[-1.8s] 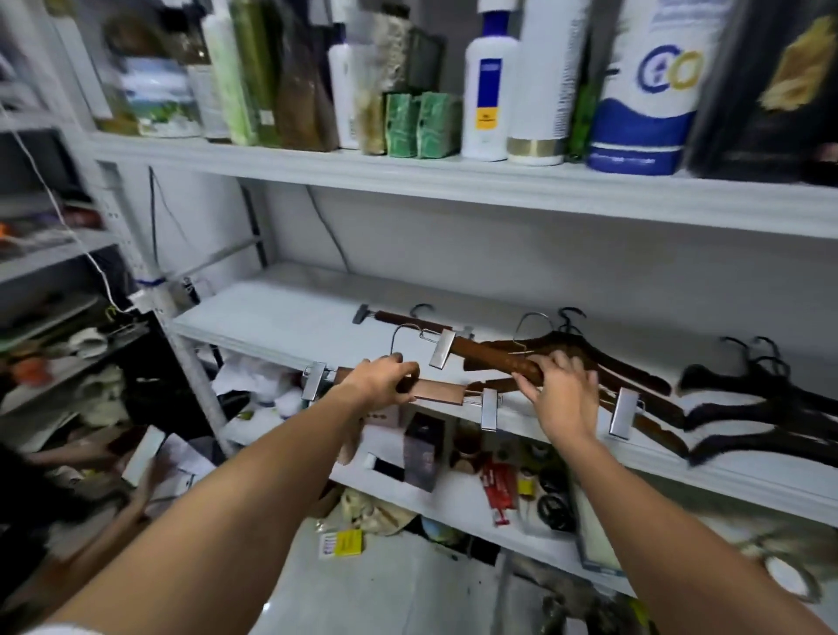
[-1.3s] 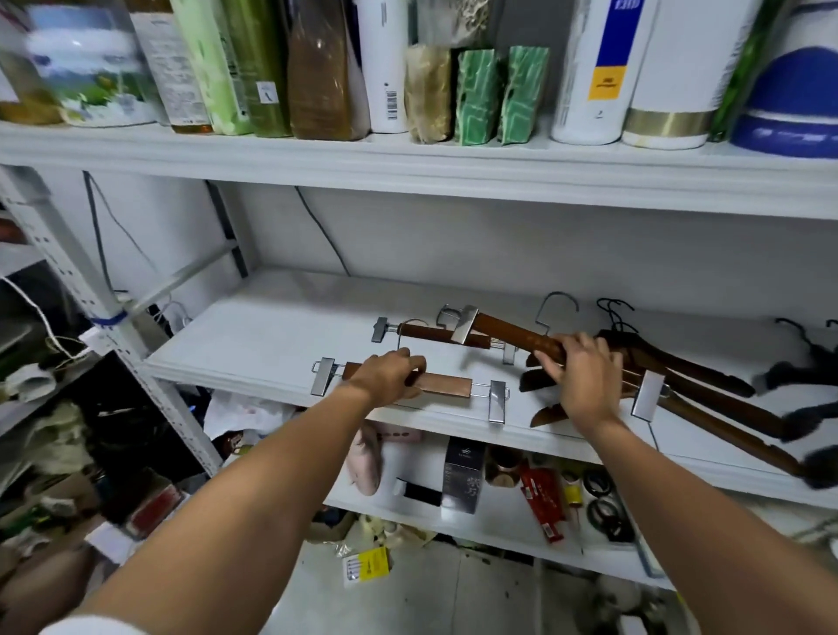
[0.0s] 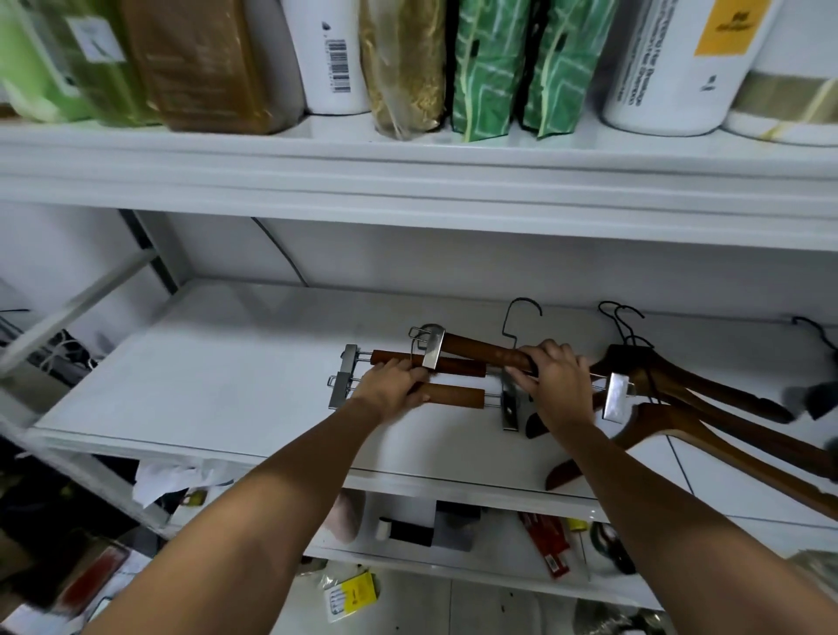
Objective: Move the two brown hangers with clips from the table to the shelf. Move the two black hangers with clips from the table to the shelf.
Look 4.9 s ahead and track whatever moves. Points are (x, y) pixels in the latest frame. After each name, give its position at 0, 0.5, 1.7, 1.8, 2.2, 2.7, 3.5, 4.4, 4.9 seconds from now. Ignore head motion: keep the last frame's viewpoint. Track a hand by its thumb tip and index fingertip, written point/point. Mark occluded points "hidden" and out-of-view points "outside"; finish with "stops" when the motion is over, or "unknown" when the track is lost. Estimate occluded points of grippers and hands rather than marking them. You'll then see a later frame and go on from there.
dark brown wooden clip hanger: (521, 360) (455, 407) (415, 421) (413, 419) (413, 419) (413, 419) (413, 419) hidden hidden
left hand: (427, 393)/(428, 373) (359, 362)/(358, 352) (377, 403)/(382, 374) (378, 398)/(379, 370) (379, 407)/(381, 375) (376, 407)/(380, 378) (419, 405)/(430, 365) outside unknown
right hand: (512, 365)/(523, 353) (441, 411)/(455, 390) (418, 429)/(423, 406) (419, 431)/(423, 407) (410, 416)/(447, 380) (410, 423)/(444, 393) (509, 434)/(514, 403) outside unknown

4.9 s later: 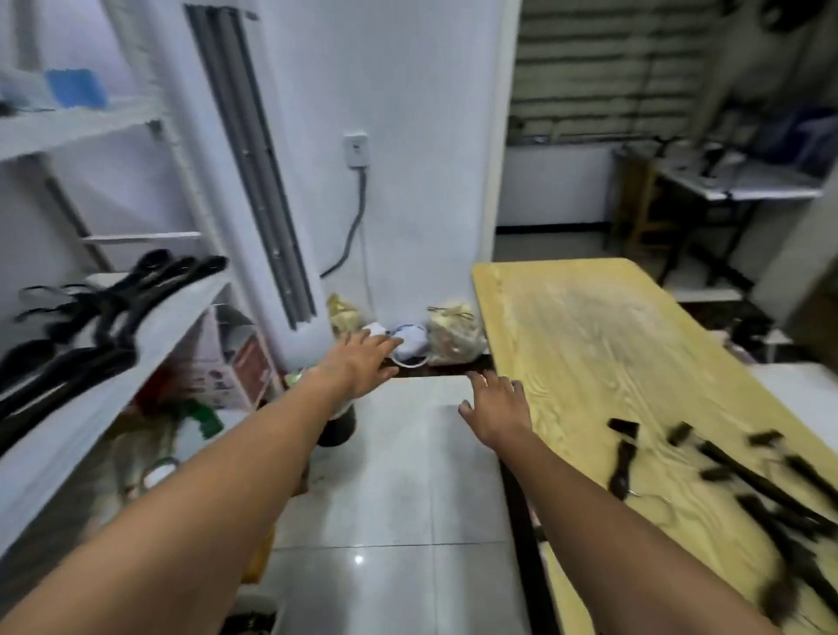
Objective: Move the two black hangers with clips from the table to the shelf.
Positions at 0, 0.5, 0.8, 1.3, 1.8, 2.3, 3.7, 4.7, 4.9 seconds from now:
black clip hanger: (623, 467) (623, 467) (623, 467) (623, 467) (623, 477) (678, 456) (727, 425) (589, 272) (513, 271)
black clip hanger: (786, 583) (786, 583) (786, 583) (786, 583) (786, 583) (783, 598) outside (729, 256) (627, 237)
left hand: (397, 366)/(399, 334) (537, 349)/(552, 330) (599, 365)/(621, 354) (621, 472)/(659, 476) (616, 475)/(641, 487) (667, 464)/(686, 466) (725, 447)/(737, 439) (584, 282)/(584, 272) (508, 279)/(508, 267)
right hand: (464, 399)/(470, 371) (596, 409)/(616, 390) (665, 440)/(702, 431) (725, 553)/(774, 566) (749, 594)/(793, 599) outside outside (717, 248)/(746, 260) (616, 231)/(636, 236)

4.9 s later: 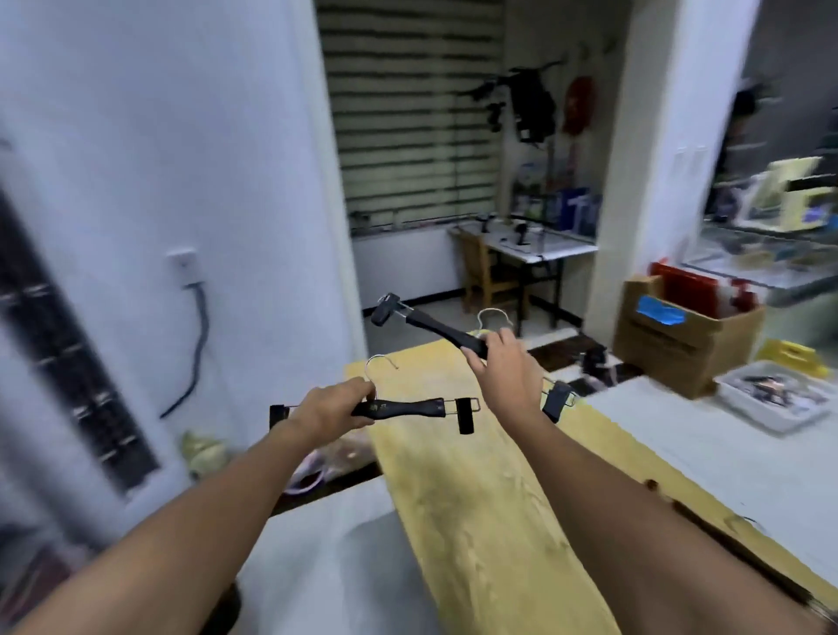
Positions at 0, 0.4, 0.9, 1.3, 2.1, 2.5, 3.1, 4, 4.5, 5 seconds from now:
black clip hanger: (373, 408) (70, 558) hidden hidden hidden hidden hidden hidden hidden hidden
black clip hanger: (478, 347) (173, 418) hidden hidden hidden hidden hidden hidden hidden hidden
left hand: (373, 414)/(369, 397) (55, 583)/(42, 552) unknown
right hand: (466, 345)/(486, 343) (161, 422)/(192, 410) unknown

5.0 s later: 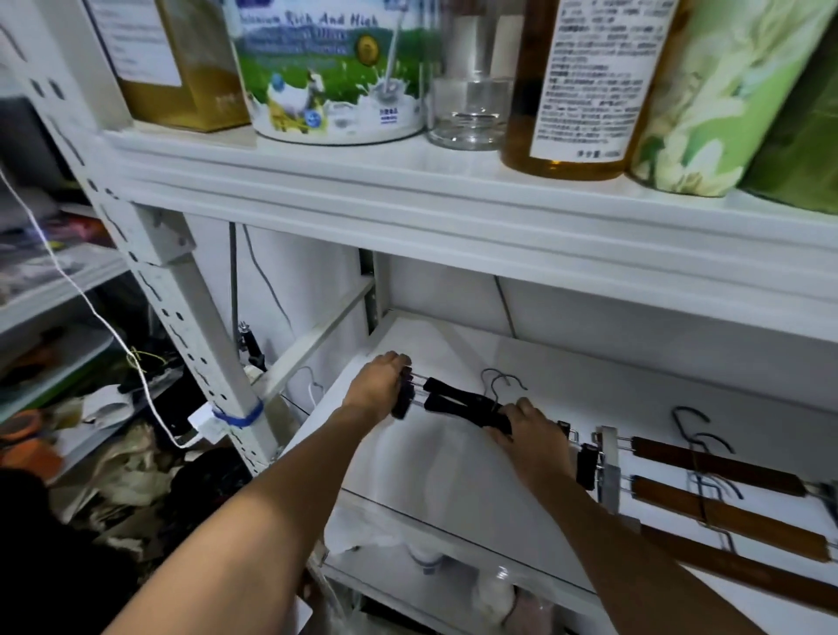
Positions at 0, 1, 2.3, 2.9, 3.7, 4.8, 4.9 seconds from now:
black clip hanger: (452, 394) (489, 398) stops
black clip hanger: (490, 418) (474, 414) (589, 510) stops
left hand: (395, 376)/(408, 357) (453, 402)/(455, 372) outside unknown
right hand: (488, 420)/(502, 408) (478, 420)/(496, 391) outside unknown

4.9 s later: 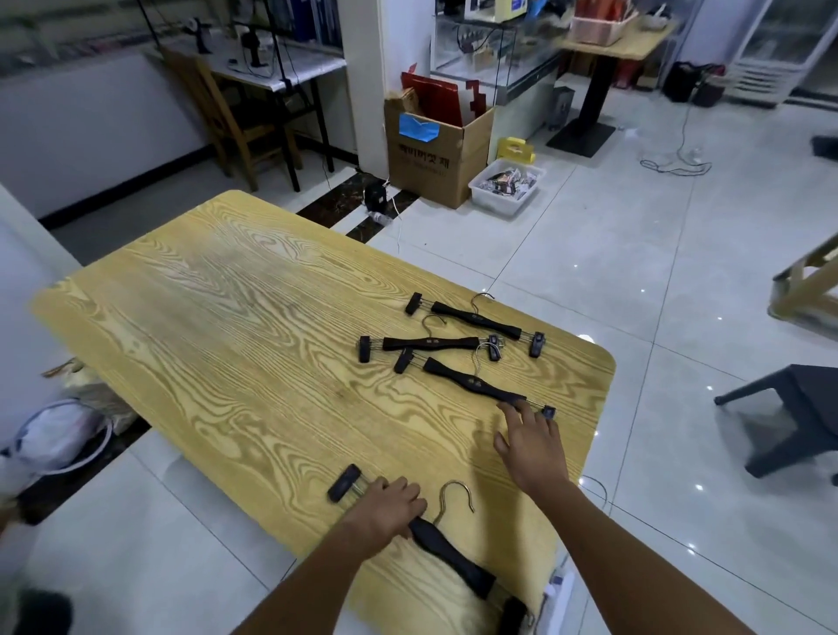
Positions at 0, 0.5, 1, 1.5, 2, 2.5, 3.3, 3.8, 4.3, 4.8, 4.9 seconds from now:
black clip hanger: (428, 537) (424, 418) (411, 406) (349, 420) outside hidden hidden hidden hidden hidden hidden
black clip hanger: (474, 384) (474, 384) (472, 388) (428, 351) (78, 482) hidden hidden hidden hidden hidden hidden
left hand: (405, 519)/(413, 497) (395, 404)/(417, 396) (399, 396)/(400, 391) (344, 416)/(338, 405) outside unknown
right hand: (497, 427)/(502, 399) (498, 395)/(501, 376) (499, 400)/(489, 383) (433, 364)/(446, 347) (55, 516)/(115, 459) unknown

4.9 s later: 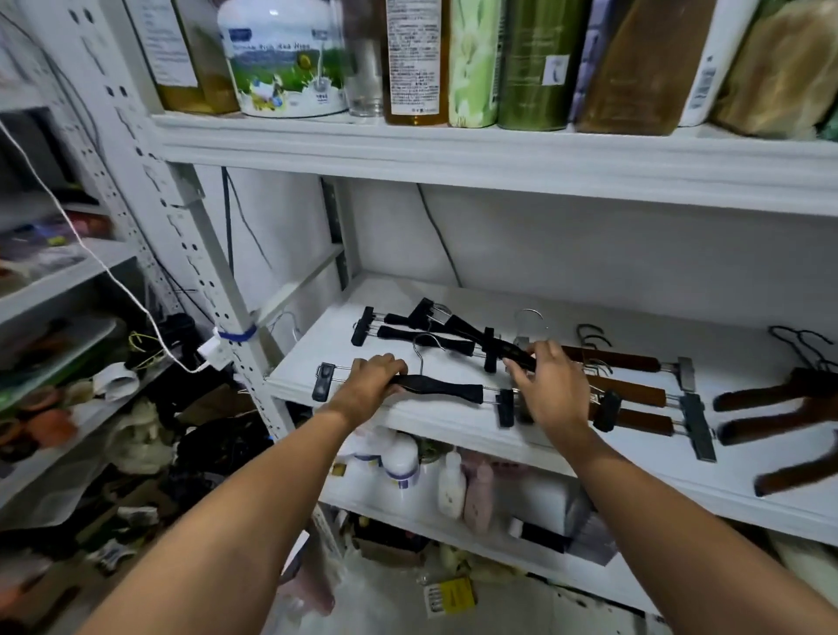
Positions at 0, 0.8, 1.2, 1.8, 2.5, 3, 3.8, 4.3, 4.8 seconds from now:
black clip hanger: (415, 384) (415, 351) (407, 343) (415, 340) (415, 340) (415, 340) (415, 340) hidden hidden
black clip hanger: (516, 354) (470, 312) (444, 322) (409, 365) (409, 361) (411, 358) (411, 358) hidden hidden
left hand: (398, 381)/(400, 375) (404, 354)/(404, 337) (375, 331)/(380, 327) (392, 356)/(399, 336) (394, 352)/(401, 329) (415, 323)/(427, 308) (783, 405)/(818, 369) outside unknown
right hand: (507, 356)/(531, 351) (468, 320)/(483, 322) (445, 331)/(462, 330) (411, 374)/(425, 360) (413, 369)/(430, 339) (435, 349)/(447, 325) outside outside unknown

